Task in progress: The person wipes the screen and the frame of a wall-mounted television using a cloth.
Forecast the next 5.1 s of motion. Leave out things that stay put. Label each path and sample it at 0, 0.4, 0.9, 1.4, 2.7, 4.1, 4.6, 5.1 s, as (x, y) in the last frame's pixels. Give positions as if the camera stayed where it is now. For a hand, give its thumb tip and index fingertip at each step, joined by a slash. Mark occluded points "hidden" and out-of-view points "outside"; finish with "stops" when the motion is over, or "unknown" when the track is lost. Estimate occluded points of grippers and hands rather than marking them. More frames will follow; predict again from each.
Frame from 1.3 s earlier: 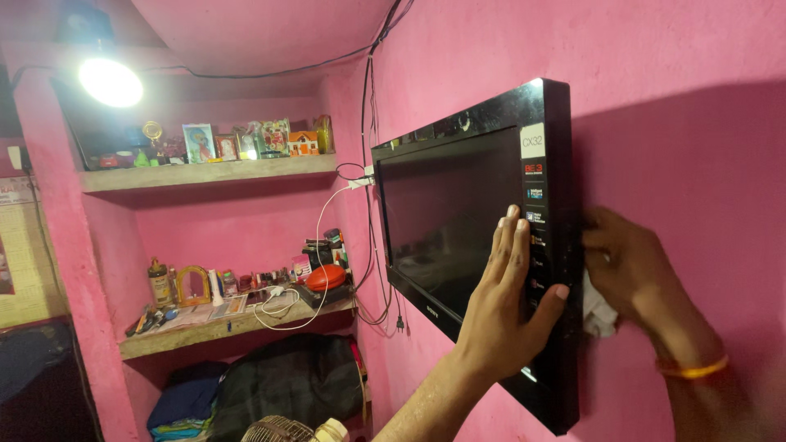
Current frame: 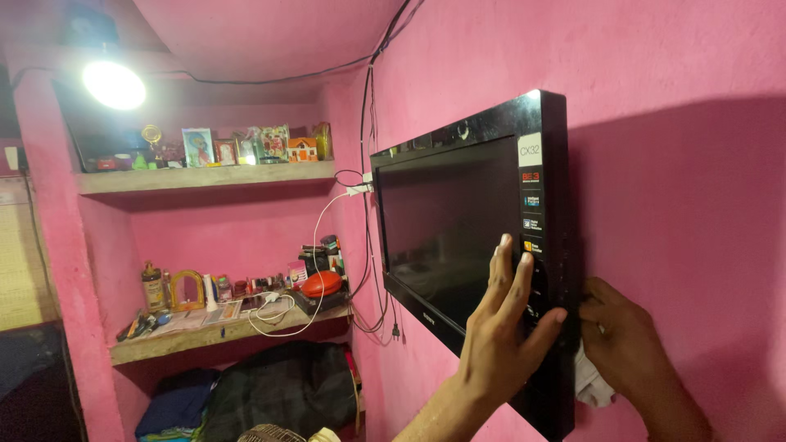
white cloth: (591, 381) (593, 361) (592, 401) (600, 416) (592, 439) outside stops
left hand: (560, 316)/(526, 252) (557, 331)/(525, 260) (561, 365)/(535, 297) (572, 397)/(541, 321) stops
right hand: (581, 316)/(570, 310) (585, 296)/(570, 289) (587, 339)/(569, 329) (592, 350)/(581, 338) (592, 376)/(582, 354) (600, 377)/(590, 352) (596, 383)/(580, 373) (598, 378)/(583, 363)

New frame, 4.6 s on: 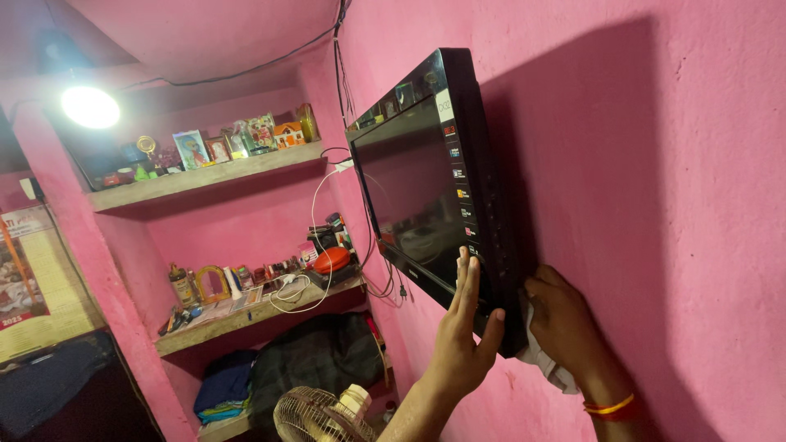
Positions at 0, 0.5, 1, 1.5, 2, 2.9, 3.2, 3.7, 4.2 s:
white cloth: (544, 360) (539, 362) (545, 363) (547, 359) (554, 355) (552, 356) (541, 358) (496, 330) (466, 241)
left hand: (498, 312)/(471, 259) (499, 312)/(471, 257) (500, 315)/(471, 258) (500, 315)/(474, 256) (502, 316)/(474, 257) (498, 317)/(472, 259) (500, 320)/(473, 261) (475, 338)/(453, 290) (440, 319)/(420, 275)
right hand: (536, 302)/(523, 295) (535, 297)/(525, 287) (527, 294)/(527, 295) (534, 290)/(530, 279) (538, 294)/(535, 283) (540, 296)/(536, 285) (533, 303)/(531, 286) (493, 348)/(508, 308) (461, 260)/(472, 216)

